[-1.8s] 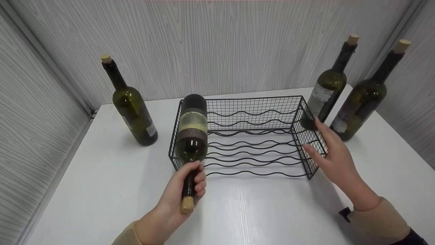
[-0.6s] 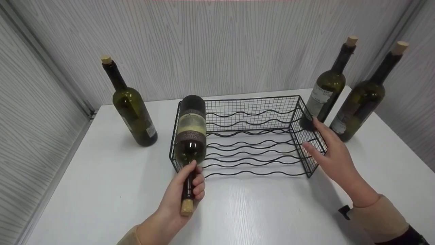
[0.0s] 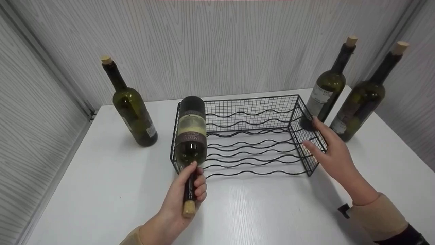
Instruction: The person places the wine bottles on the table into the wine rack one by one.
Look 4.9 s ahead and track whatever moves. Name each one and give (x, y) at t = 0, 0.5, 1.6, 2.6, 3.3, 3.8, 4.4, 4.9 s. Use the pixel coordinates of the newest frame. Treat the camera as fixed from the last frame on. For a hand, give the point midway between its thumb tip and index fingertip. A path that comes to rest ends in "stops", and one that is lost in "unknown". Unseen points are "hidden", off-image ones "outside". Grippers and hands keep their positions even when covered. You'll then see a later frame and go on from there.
left hand: (196, 162) (195, 162) (195, 162) (182, 168) (153, 161) (135, 149) (108, 140) (106, 128)

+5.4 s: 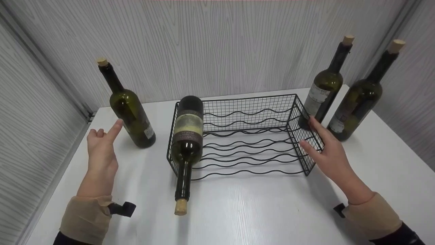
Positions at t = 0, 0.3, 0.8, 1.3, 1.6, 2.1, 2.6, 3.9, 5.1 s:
green wine bottle with cork: (128, 112) (128, 112) (128, 112) (128, 112) (128, 112) (128, 112) (128, 110) (130, 125) (131, 123)
left hand: (103, 122) (109, 118) (114, 117) (119, 121) (122, 120) (125, 119) (132, 115) (136, 132) (137, 126)

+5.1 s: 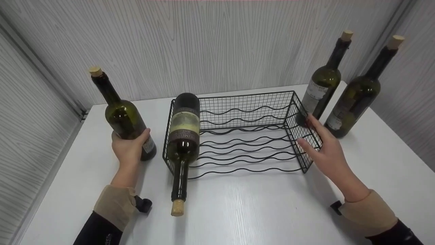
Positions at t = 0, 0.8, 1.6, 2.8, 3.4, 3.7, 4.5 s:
green wine bottle with cork: (125, 121) (125, 121) (124, 121) (113, 109) (128, 105) (135, 104) (147, 108)
left hand: (132, 125) (131, 125) (131, 125) (122, 114) (131, 110) (133, 109) (142, 108)

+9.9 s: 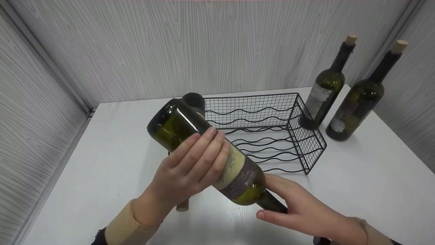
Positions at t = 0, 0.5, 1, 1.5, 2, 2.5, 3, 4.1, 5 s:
green wine bottle with cork: (220, 162) (221, 163) (222, 162) (223, 162) (224, 162) (225, 161) (226, 163) (237, 158) (240, 146)
left hand: (218, 140) (224, 144) (225, 144) (225, 143) (225, 144) (225, 142) (225, 142) (195, 119) (158, 108)
right hand: (246, 191) (244, 204) (247, 210) (249, 210) (250, 209) (251, 207) (252, 209) (262, 206) (263, 196)

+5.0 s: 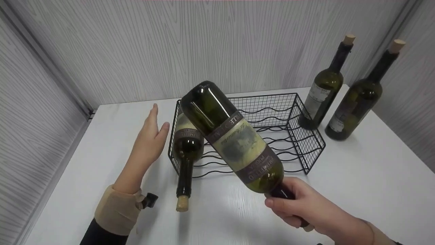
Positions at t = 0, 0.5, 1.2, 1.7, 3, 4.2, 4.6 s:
green wine bottle with cork: (240, 146) (242, 143) (247, 139) (246, 141) (247, 141) (229, 140) (229, 139)
left hand: (158, 109) (168, 119) (172, 121) stops
right hand: (263, 196) (263, 192) (266, 184) (260, 179) (253, 169) (224, 171) (222, 168)

